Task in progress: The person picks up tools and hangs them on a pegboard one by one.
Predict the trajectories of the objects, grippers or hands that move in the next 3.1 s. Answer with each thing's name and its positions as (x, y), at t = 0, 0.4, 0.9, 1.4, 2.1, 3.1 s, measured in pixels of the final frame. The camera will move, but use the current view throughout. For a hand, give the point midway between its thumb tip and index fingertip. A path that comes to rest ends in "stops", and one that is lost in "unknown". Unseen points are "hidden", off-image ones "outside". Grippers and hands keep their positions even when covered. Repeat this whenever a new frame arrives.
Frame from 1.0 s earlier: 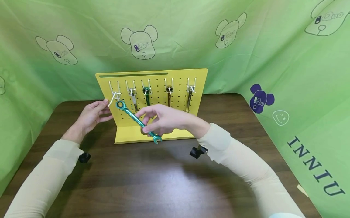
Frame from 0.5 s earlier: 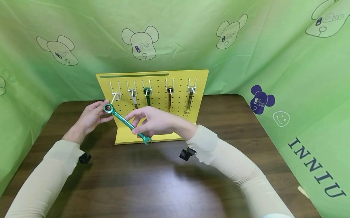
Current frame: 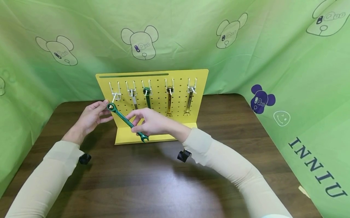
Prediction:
green combination wrench: (127, 122) (126, 120) (121, 117) (122, 111) (120, 110) (121, 108)
right hand: (137, 126) (138, 127) (132, 123) (132, 117) (132, 119) (146, 130)

